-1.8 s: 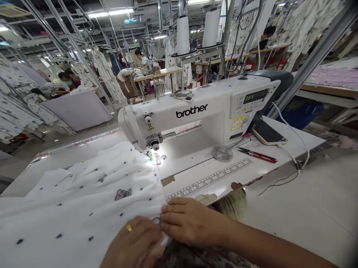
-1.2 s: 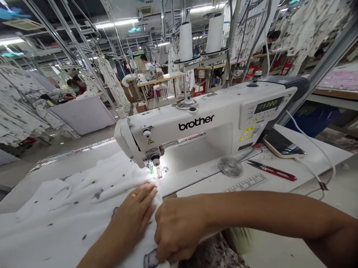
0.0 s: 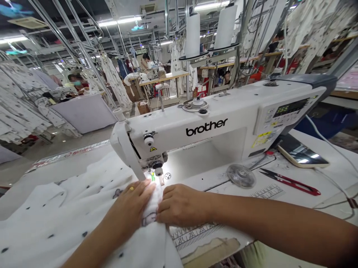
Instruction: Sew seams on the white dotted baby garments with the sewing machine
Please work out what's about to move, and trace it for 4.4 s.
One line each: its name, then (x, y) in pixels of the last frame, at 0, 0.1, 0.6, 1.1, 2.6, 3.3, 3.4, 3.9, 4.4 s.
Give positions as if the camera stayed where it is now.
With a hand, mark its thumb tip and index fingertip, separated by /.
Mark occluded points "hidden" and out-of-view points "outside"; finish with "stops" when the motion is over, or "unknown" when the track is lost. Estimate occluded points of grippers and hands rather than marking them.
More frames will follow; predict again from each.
white dotted baby garment: (78, 216) (78, 214) (74, 215) (75, 218) (75, 221) (73, 213) (73, 211) (78, 209) (68, 214)
left hand: (145, 198)/(158, 187) (144, 201)/(158, 189) (143, 188)/(152, 182) (156, 211)/(154, 196) (154, 206)/(165, 198) (149, 186)/(149, 190) (154, 193)/(152, 189) (152, 196)/(161, 190) (148, 191)/(156, 184)
right hand: (161, 216)/(166, 219) (161, 215)/(165, 218) (159, 200)/(158, 205) (160, 197)/(158, 192) (161, 200)/(158, 195) (162, 193)/(158, 191) (162, 195)/(160, 193) (163, 195)/(166, 195) (161, 195)/(159, 185)

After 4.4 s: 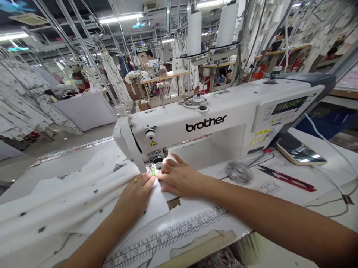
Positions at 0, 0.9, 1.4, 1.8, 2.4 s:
left hand: (149, 186)/(156, 179) (150, 207)/(156, 205) (149, 194)/(154, 194) (149, 195)/(156, 194) (153, 194)/(160, 193)
right hand: (161, 189)/(159, 180) (169, 225)/(167, 218) (166, 218)/(162, 208) (164, 205)/(164, 200) (164, 206)/(166, 201)

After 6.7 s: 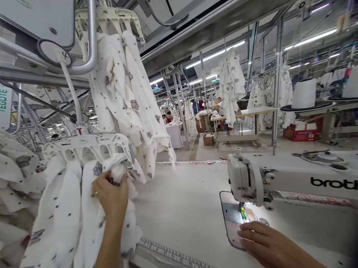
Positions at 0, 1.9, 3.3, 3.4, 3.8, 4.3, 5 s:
small white dotted fabric piece: (117, 190) (241, 208) (211, 218) (211, 218) (214, 210) (212, 208) (211, 205)
right hand: (251, 251)/(238, 245) (305, 242)/(298, 246) (266, 256)/(251, 236) (265, 256)/(252, 238) (268, 244)/(259, 235) (267, 242)/(257, 229) (268, 240)/(256, 220)

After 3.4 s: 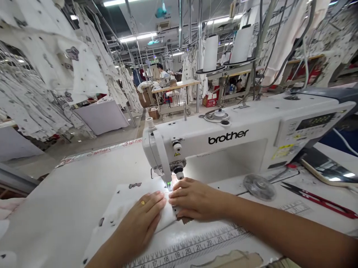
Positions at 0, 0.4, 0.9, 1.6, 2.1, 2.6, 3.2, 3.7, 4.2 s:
small white dotted fabric piece: (130, 211) (134, 199) (133, 197) (132, 194) (132, 193) (129, 189) (124, 193) (119, 187) (116, 215)
left hand: (159, 215)/(170, 198) (162, 202)/(175, 190) (161, 198)/(173, 186) (159, 198)/(174, 191) (161, 198)/(176, 194) (159, 188)/(170, 187) (157, 186)/(170, 181) (148, 177)/(156, 175) (145, 172)/(147, 166)
right hand: (177, 218)/(170, 206) (180, 205)/(175, 199) (181, 202)/(175, 194) (181, 199)/(174, 186) (181, 203)/(175, 198) (180, 200)/(174, 188) outside unknown

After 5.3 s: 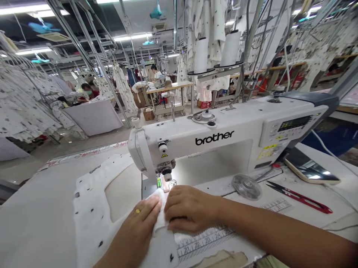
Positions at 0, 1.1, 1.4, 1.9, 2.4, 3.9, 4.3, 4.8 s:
small white dotted fabric piece: (106, 220) (109, 211) (108, 206) (109, 201) (106, 200) (135, 217) (122, 223) (116, 221)
left hand: (152, 219)/(166, 205) (151, 201)/(163, 192) (150, 202)/(164, 195) (148, 198)/(163, 191) (144, 194)/(159, 186) (152, 234)/(158, 213) (150, 232)/(157, 206) (155, 216)/(160, 193)
right hand: (168, 231)/(167, 222) (168, 209)/(165, 203) (168, 209)/(164, 201) (168, 204)/(163, 193) (168, 205)/(163, 192) (171, 240)/(158, 220) (168, 226)/(160, 211) (167, 222)/(164, 208)

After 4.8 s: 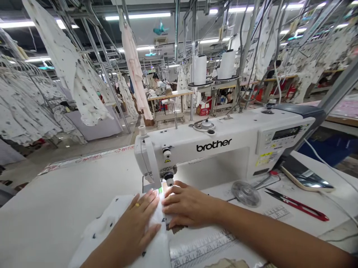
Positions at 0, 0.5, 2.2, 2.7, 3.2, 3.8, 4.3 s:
small white dotted fabric piece: (117, 227) (141, 229) (96, 197) stops
large white dotted garment panel: hidden hidden outside outside (75, 261) outside (94, 252)
left hand: (155, 224)/(160, 200) (162, 220)/(160, 195) unknown
right hand: (168, 229)/(165, 215) (168, 219)/(159, 212) outside (110, 261)/outside unknown

